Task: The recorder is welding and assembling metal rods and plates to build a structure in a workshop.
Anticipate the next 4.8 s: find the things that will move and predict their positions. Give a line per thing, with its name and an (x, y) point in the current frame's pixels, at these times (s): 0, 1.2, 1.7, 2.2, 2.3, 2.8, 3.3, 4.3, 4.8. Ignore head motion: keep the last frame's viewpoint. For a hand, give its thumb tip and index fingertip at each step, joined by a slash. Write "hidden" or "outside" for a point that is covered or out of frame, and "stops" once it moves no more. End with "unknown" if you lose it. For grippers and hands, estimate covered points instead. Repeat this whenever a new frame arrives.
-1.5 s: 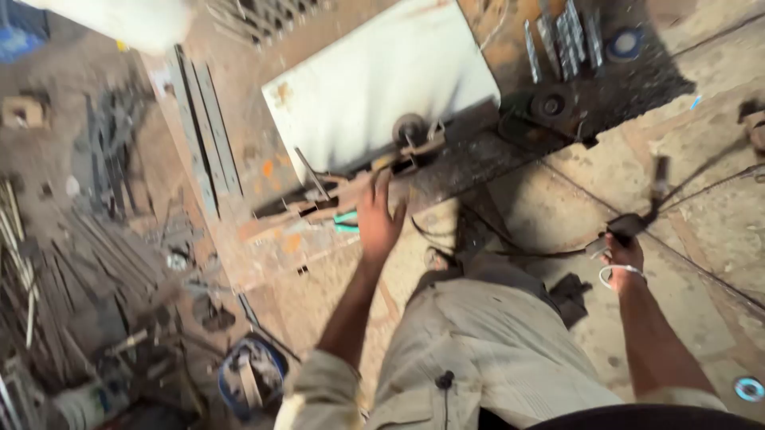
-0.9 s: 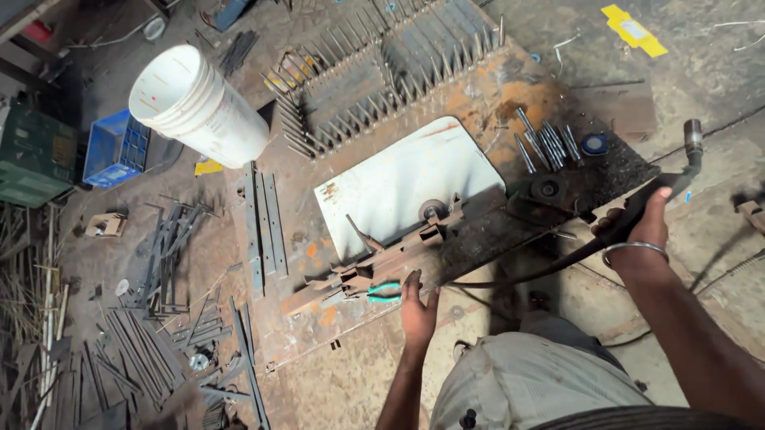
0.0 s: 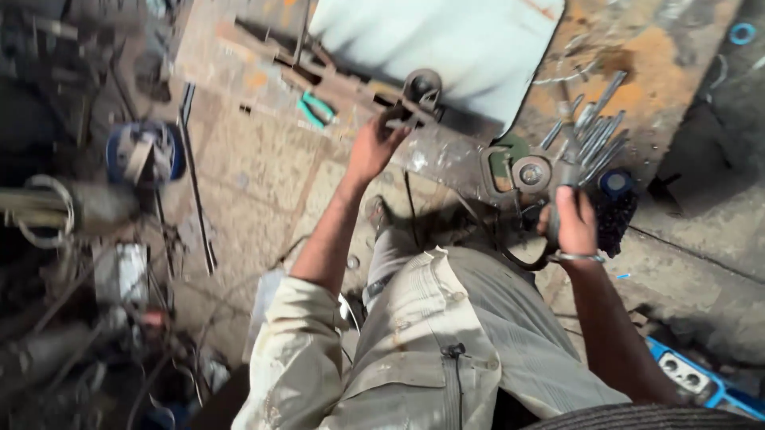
MIG welding torch with black cable: (565, 179) (459, 178) (435, 179) (423, 168) (423, 167) (420, 163) (420, 163) (480, 191) (677, 191)
left hand: (408, 131)/(400, 111) (441, 99)/(440, 83) unknown
right hand: (568, 191)/(559, 189) (458, 183)/(455, 193) (437, 183)/(428, 191) (424, 173)/(412, 179) (423, 171)/(411, 178) (419, 167)/(410, 175) (418, 167)/(410, 178) (483, 192)/(455, 197) (747, 183)/(697, 176)

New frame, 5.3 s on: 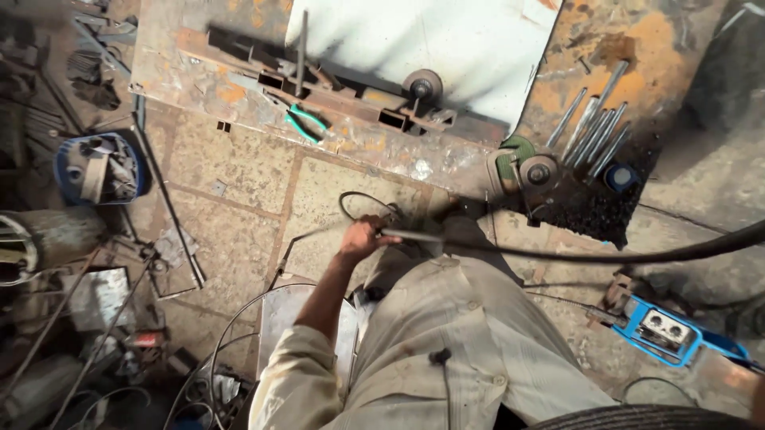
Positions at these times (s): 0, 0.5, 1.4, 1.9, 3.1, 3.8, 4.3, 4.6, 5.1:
MIG welding torch with black cable: (735, 241) (544, 91) (494, 85) (494, 83) (496, 90) (497, 94) (500, 109) (499, 115) (499, 119)
left hand: (398, 238)/(385, 227) (456, 241)/(433, 225) (473, 234)/(448, 215) (473, 235)/(451, 222) (472, 243)/(447, 232) (468, 248)/(449, 236) (456, 260)/(440, 245) (447, 263)/(437, 247) (446, 266)/(436, 252)

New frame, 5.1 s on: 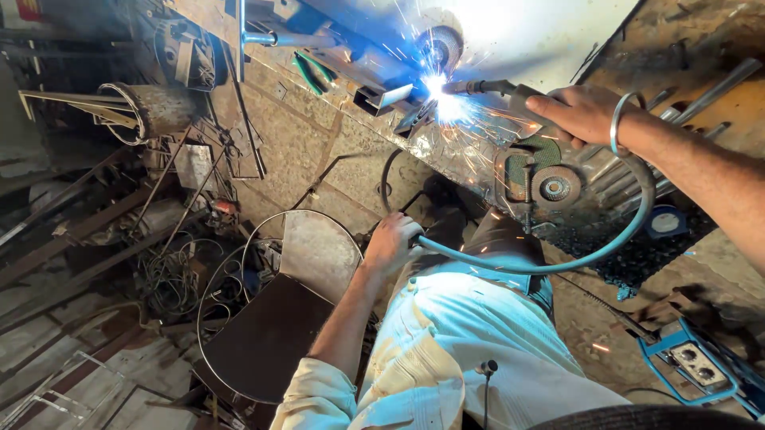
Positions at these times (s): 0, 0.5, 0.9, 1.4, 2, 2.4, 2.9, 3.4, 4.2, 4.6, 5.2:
MIG welding torch with black cable: (534, 105) (530, 115) (528, 121) (524, 129) (509, 154) (494, 171) (499, 177) (496, 184) (487, 184) stops
left hand: (424, 252)/(417, 236) (420, 254)/(415, 238) (417, 254)/(412, 240) (402, 255)/(398, 240) (360, 255)/(352, 239) (345, 258)/(340, 246) (345, 266)/(336, 251) (345, 267)/(335, 249) (340, 268)/(332, 253) (338, 270)/(331, 258) (337, 273)/(331, 262)
right hand: (531, 103)/(547, 124) (528, 114)/(553, 137) (524, 123)/(549, 144) (518, 134)/(549, 168) (512, 152)/(520, 178) (500, 163)/(500, 172) (503, 161)/(500, 177) (513, 164)/(497, 179) (500, 172)/(493, 180) stops

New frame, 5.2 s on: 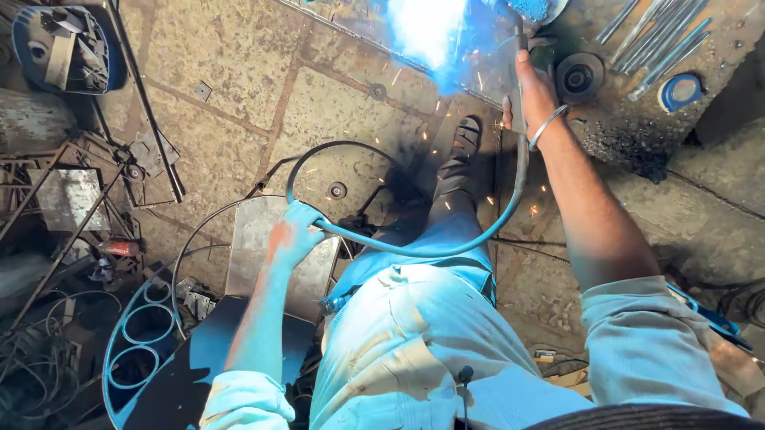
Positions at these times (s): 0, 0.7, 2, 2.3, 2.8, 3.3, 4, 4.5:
MIG welding torch with black cable: (514, 69) (512, 69) (493, 121) (450, 113) (428, 85) (431, 80) stops
left hand: (329, 236)/(320, 223) (330, 236)/(320, 221) (419, 122)/(416, 108) (412, 86)/(415, 88) (408, 54)/(415, 61) (410, 47)/(422, 64) (414, 46)/(431, 61) (416, 46)/(432, 62)
right hand: (524, 51)/(505, 78) (521, 53)/(503, 81) (498, 136)/(496, 137) (447, 128)/(456, 128) (415, 99)/(440, 95) (415, 93)/(442, 94) stops

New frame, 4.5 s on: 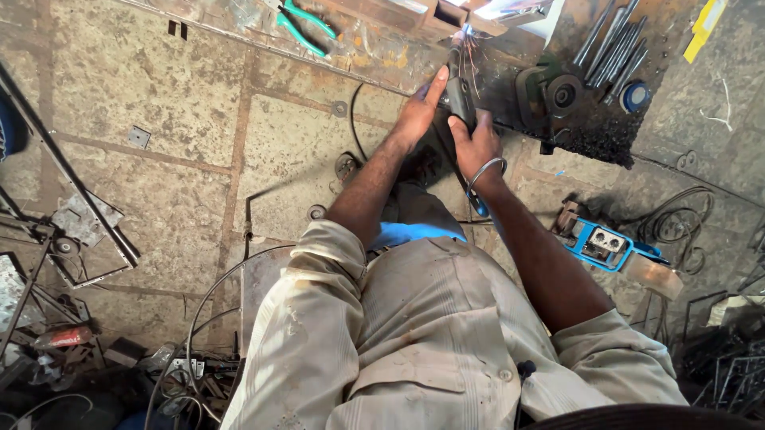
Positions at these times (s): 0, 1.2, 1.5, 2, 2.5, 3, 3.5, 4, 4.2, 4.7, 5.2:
MIG welding torch with black cable: (460, 102) (470, 104) (474, 104) (485, 105) (494, 101) (499, 99) (504, 98) (507, 97) (509, 97) stops
left hand: (442, 72)/(442, 81) (451, 76)/(445, 85) (456, 79)/(451, 88) (464, 84)/(440, 85) (474, 84)/(439, 84) (479, 84)/(442, 80) (483, 84)/(442, 79) (487, 84)/(442, 80) (489, 83)/(443, 79) stops
right hand: (453, 119)/(471, 112) (466, 124)/(478, 115) (470, 124)/(480, 118) (482, 126)/(490, 118) (494, 124)/(500, 118) (500, 122)/(506, 116) (504, 121)/(510, 113) (509, 119)/(515, 116) (511, 119)/(515, 115) (516, 117)/(516, 110) (518, 115)/(519, 105)

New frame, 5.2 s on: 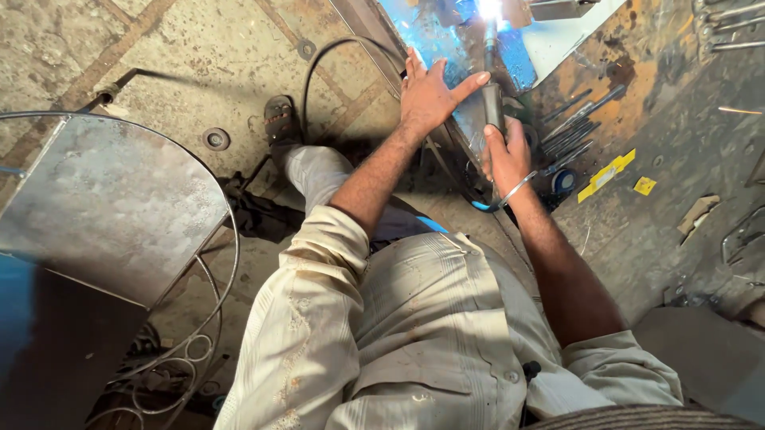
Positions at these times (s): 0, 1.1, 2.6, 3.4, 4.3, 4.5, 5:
MIG welding torch with black cable: (493, 107) (503, 124) (500, 144) (549, 43) outside outside outside
left hand: (485, 83)/(441, 58) (486, 89)/(440, 58) (337, 1)/outside outside outside outside outside
right hand: (488, 128)/(491, 122) (498, 141)/(497, 135) (527, 142)/(519, 142) outside outside outside (561, 103)/(549, 108)

